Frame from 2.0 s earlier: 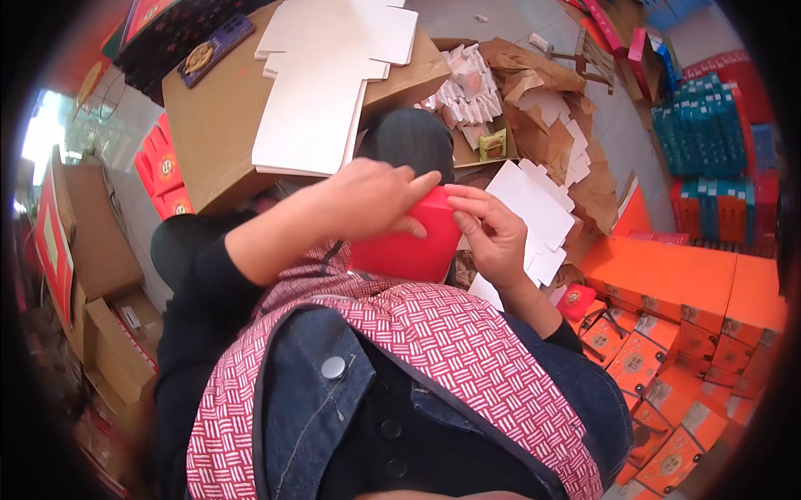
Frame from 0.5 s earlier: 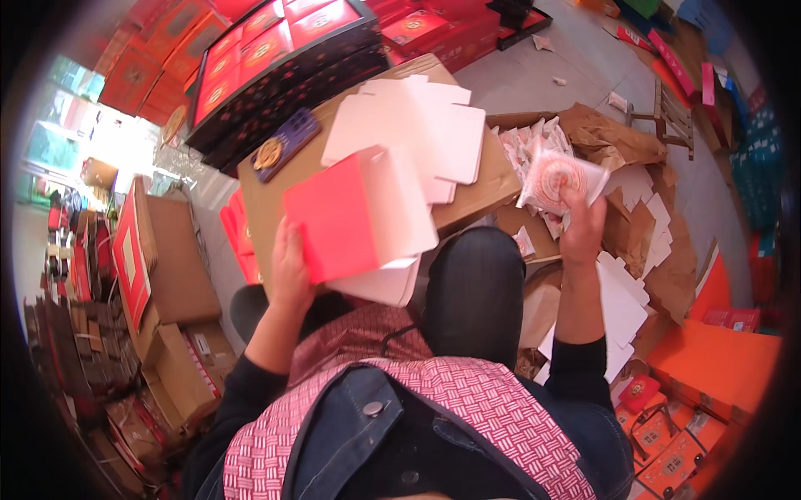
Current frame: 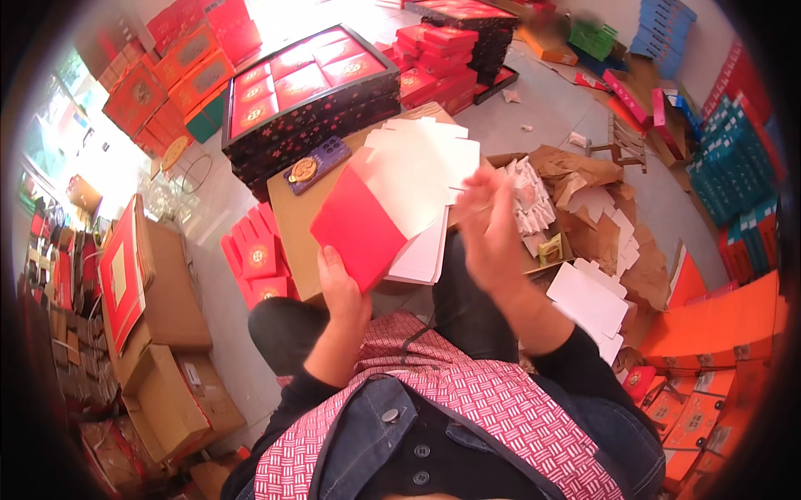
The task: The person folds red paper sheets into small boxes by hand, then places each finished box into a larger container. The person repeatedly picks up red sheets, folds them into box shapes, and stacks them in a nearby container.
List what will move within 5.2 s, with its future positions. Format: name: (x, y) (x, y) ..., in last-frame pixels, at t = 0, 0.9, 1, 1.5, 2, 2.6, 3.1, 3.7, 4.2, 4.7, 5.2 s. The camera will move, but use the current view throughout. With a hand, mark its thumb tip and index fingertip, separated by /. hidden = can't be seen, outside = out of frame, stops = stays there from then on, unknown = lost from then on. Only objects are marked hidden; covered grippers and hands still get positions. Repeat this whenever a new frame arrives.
red paper box: (359, 229) (491, 326) (498, 324) (515, 319) (516, 318) (512, 320) stops
left hand: (329, 244)/(336, 228) (470, 296)/(478, 296) (475, 292)/(481, 294) (495, 290)/(499, 283) (503, 299)/(494, 271) (498, 301)/(501, 285) (536, 309)/(537, 295) (541, 308)/(540, 300) (541, 310)/(540, 301) (505, 305)/(500, 280) (511, 310)/(505, 279)
right hand: (449, 205)/(475, 173) (536, 311)/(529, 300) (546, 302)/(536, 298) (519, 298)/(506, 281) (525, 291)/(511, 270) (553, 268)/(546, 265) (550, 294)/(542, 284) (551, 309)/(549, 294) (546, 311)/(548, 298) (551, 309)/(545, 302) (549, 310)/(540, 297)

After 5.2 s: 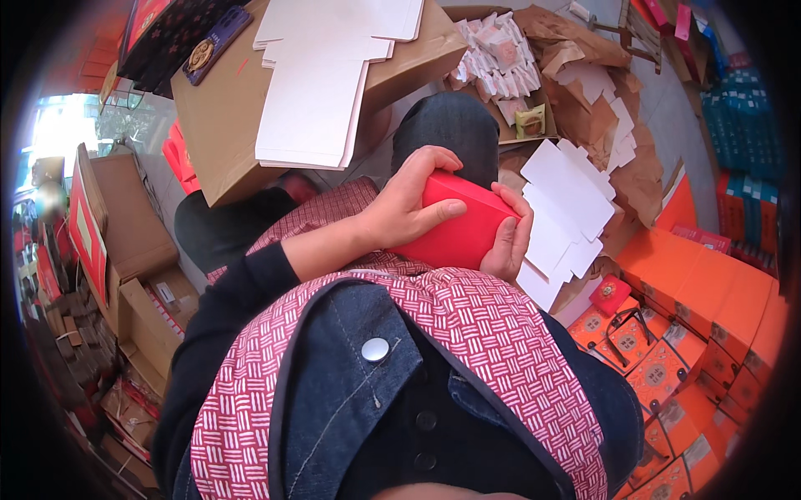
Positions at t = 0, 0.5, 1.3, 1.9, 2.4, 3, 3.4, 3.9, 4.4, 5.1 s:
red paper box: (458, 222) (393, 191) (175, 172) (201, 111) (177, 118) stops
bunch of flat box blanks: (325, 50) (325, 50) (325, 50) (325, 50) (344, 36) (337, 41) (332, 44) (333, 46) (330, 43) (338, 47)
left hand: (458, 210)/(453, 162) (354, 225)/(342, 156) (170, 180)/(172, 180) (192, 108)/(183, 111) (166, 165)/(168, 156) (222, 184)/(217, 166) (293, 168)/(293, 149) (288, 167)/(287, 151) (294, 166)/(294, 148) (299, 151)/(297, 145)
right hand: (514, 214)/(503, 191) (461, 160)/(446, 114) (289, 137)/(293, 105) (319, 72)/(326, 45) (343, 185)/(317, 106) (343, 169)/(325, 114) (346, 179)/(332, 142) (344, 169)/(336, 142) (339, 157)/(341, 152) (346, 149)/(356, 146)

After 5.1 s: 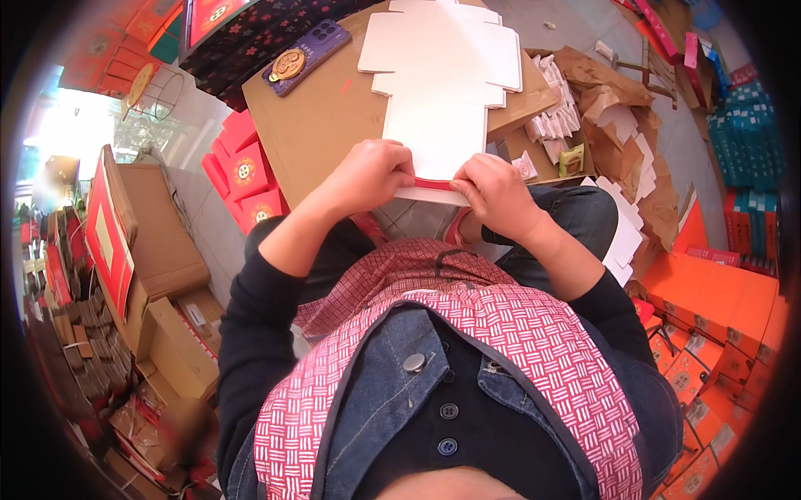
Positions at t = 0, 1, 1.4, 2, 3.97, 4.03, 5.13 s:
bunch of flat box blanks: (438, 85) (444, 82) (446, 73) (457, 125) (456, 133) stops
left hand: (407, 181)/(404, 175) (410, 126)/(419, 117) (420, 111)/(418, 104) (411, 138)/(429, 117) (419, 175)/(436, 159) stops
right hand: (456, 184)/(465, 182) (491, 129)/(488, 121) (480, 110)/(487, 101) (506, 135)/(499, 122) (482, 78)/(500, 60) (485, 79)/(504, 63) (484, 57)/(485, 41)

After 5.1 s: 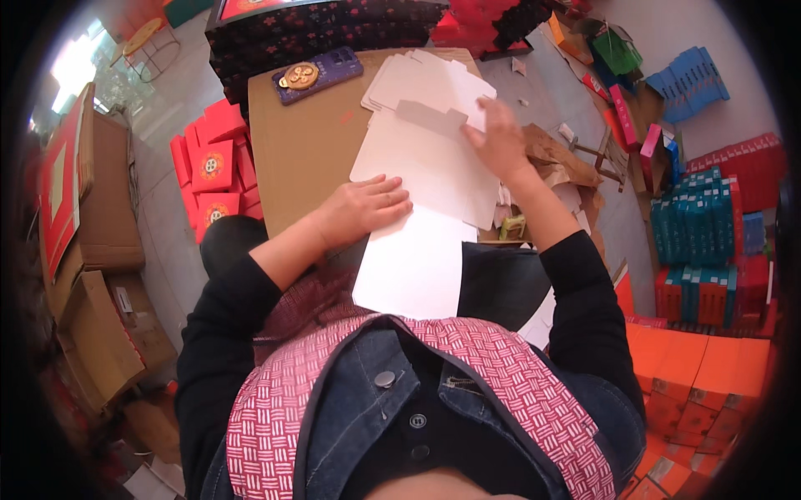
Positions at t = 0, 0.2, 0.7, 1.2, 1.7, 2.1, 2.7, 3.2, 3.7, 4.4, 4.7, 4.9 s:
bunch of flat box blanks: (421, 187) (421, 185) (418, 143) (421, 148) (418, 153) (419, 150) (417, 134) (421, 133) (433, 130) (427, 135) stops
red and white foldable box: hidden hidden hidden hidden hidden hidden hidden hidden hidden (553, 228) (499, 303) (501, 308)
left hand: (390, 215)/(404, 205) (389, 201)/(405, 190) (381, 157)/(398, 145) (381, 152)/(405, 140) (349, 227)/(357, 203) (360, 248)/(367, 215) (359, 238)/(363, 225) (359, 237)/(362, 226) (369, 239)/(375, 190) (502, 281)/(514, 272) (491, 307)/(493, 296) (497, 300)/(498, 274)
right hand: (472, 124)/(478, 111) (499, 151)/(506, 138) (502, 206)/(499, 203) (428, 255)/(432, 239) (417, 262)/(423, 242) (422, 265)/(423, 243) (513, 332)/(512, 289) (440, 264)/(442, 253) (449, 236)/(456, 233) (513, 214)/(485, 202) (546, 271)/(524, 261) (538, 288)/(514, 271)

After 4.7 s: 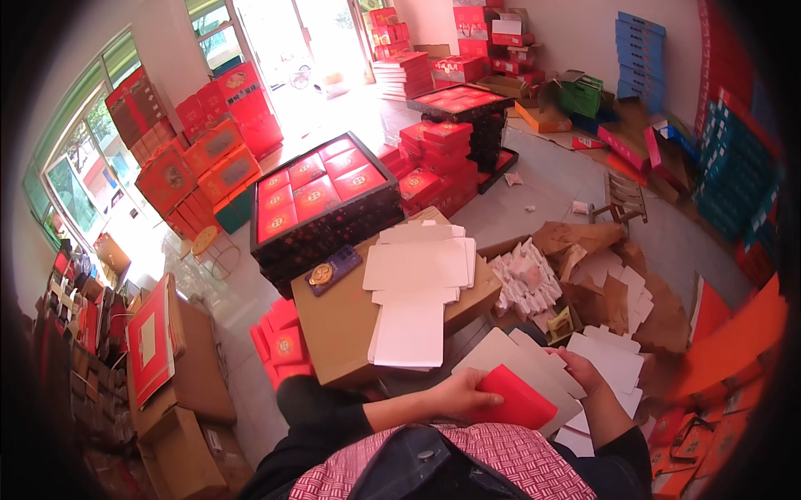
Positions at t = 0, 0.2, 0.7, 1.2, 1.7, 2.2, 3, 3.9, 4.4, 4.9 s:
left hand: (500, 399)/(506, 390) (508, 392)/(508, 370) (512, 397)/(523, 365) (516, 393)/(515, 369) (512, 397)/(510, 373) (513, 386)/(510, 376) (519, 377)/(519, 377) (510, 369)/(515, 374) stops
right hand: (556, 348)/(533, 350) (546, 367)/(524, 362) (542, 375)/(528, 350) (541, 372)/(530, 350) (535, 374)/(520, 356) (526, 374)/(510, 356) (538, 376)/(526, 363) (542, 387)/(530, 373) stops

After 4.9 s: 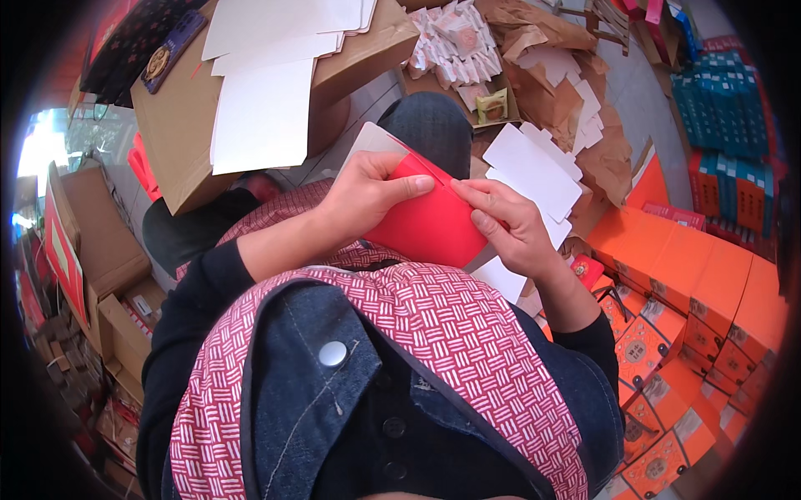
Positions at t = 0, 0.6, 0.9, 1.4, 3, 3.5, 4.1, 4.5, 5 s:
red and white foldable box: (425, 215) (485, 110) (329, 142) (441, 183) (423, 202) (423, 201) (425, 203) (423, 207) (419, 202)
left hand: (429, 179)/(436, 184) (382, 108)/(313, 19) (300, 139)/(252, 64) (400, 120)/(416, 112) (404, 150)/(411, 139) (406, 149)/(409, 122) (413, 156)/(416, 141) (456, 169)/(448, 161) (421, 171)/(419, 142)
right hand: (476, 216)/(456, 188) (535, 145)/(540, 102) (413, 114)/(422, 71) (515, 159)/(502, 138) (449, 155)/(436, 136) (456, 157)/(437, 135) (494, 170)/(485, 157) (486, 172)/(480, 156) (479, 185)/(481, 166)

